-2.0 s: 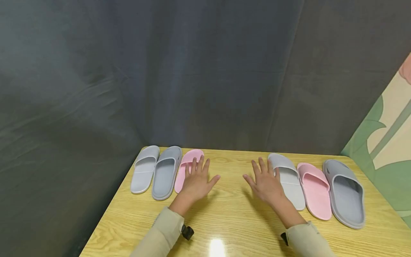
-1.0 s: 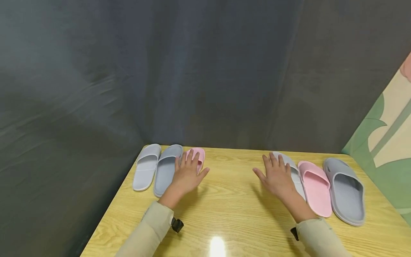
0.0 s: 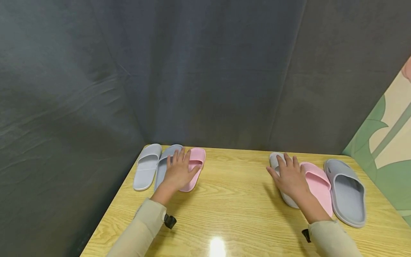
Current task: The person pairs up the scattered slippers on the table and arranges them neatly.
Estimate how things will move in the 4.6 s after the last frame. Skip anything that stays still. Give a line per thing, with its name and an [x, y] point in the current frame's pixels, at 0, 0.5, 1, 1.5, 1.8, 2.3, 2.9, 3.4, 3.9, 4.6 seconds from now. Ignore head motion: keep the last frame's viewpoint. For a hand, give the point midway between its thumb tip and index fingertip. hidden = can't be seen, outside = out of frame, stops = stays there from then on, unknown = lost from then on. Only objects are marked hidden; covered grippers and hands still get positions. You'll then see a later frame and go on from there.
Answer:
right hand: [277, 161] [284, 163] [291, 163] [299, 164] [304, 164] [316, 164] [325, 164] [334, 166] [341, 169] [342, 170]

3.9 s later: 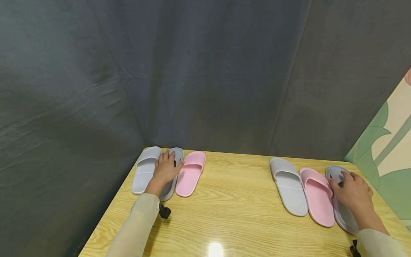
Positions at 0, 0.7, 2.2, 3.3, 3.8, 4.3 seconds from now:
dark gray slipper: [348, 199] [348, 200] [348, 200] [347, 194] [342, 190] [338, 188]
right hand: [343, 176] [344, 176] [344, 178] [345, 170] [341, 167] [338, 166]

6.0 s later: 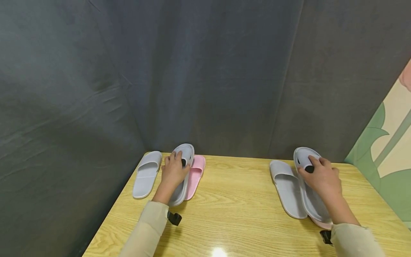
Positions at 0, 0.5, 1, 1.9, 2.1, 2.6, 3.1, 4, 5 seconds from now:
dark gray slipper: [180, 175] [183, 175] [186, 176] [195, 176] [197, 176] [201, 176] [207, 177] [213, 179] [221, 181]
dark gray slipper: [312, 186] [306, 184] [299, 183] [287, 183] [285, 183] [280, 182] [275, 182] [266, 181] [259, 182]
left hand: [190, 158] [193, 158] [195, 157] [205, 158] [207, 158] [211, 159] [217, 160] [223, 162] [231, 163]
right hand: [310, 163] [305, 162] [297, 161] [285, 161] [283, 161] [277, 161] [272, 161] [264, 161] [258, 163]

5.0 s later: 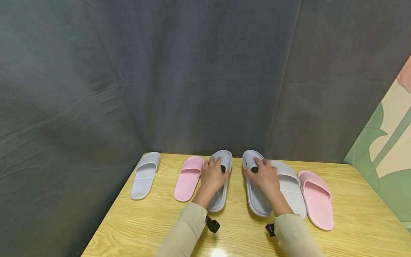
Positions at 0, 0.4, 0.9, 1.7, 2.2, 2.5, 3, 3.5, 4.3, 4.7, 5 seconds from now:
dark gray slipper: [219, 181] [221, 183] [225, 183] stops
dark gray slipper: [257, 183] [255, 184] [253, 185] stops
left hand: [229, 164] [231, 165] [234, 166] [235, 167] [235, 166] [234, 168] [233, 169] [233, 166] [225, 163] [221, 162] [217, 161]
right hand: [256, 163] [254, 165] [252, 166] [251, 167] [250, 167] [250, 168] [249, 168] [252, 166] [259, 162] [263, 162] [267, 162]

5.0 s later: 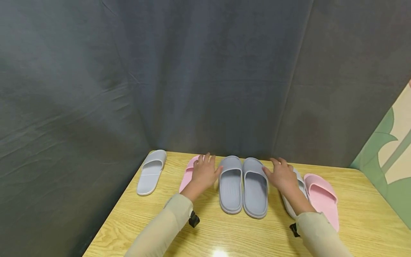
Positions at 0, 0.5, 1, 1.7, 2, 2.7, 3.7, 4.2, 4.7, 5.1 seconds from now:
left hand: [222, 161] [219, 160] [214, 160] [209, 161] [208, 161] [209, 160] [209, 162] stops
right hand: [272, 164] [281, 165] [288, 166] [297, 170] [300, 171] [308, 175] [319, 181] stops

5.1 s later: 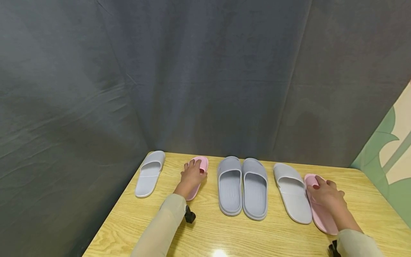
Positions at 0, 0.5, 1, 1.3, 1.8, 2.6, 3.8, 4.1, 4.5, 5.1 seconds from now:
pink slipper: [323, 204] [324, 205] [326, 203] [325, 202] [323, 199] [319, 197] [309, 193] [307, 192] [304, 191] [297, 189]
right hand: [318, 180] [320, 180] [322, 179] [320, 176] [319, 173] [316, 171] [306, 169] [303, 168] [300, 167] [294, 165]

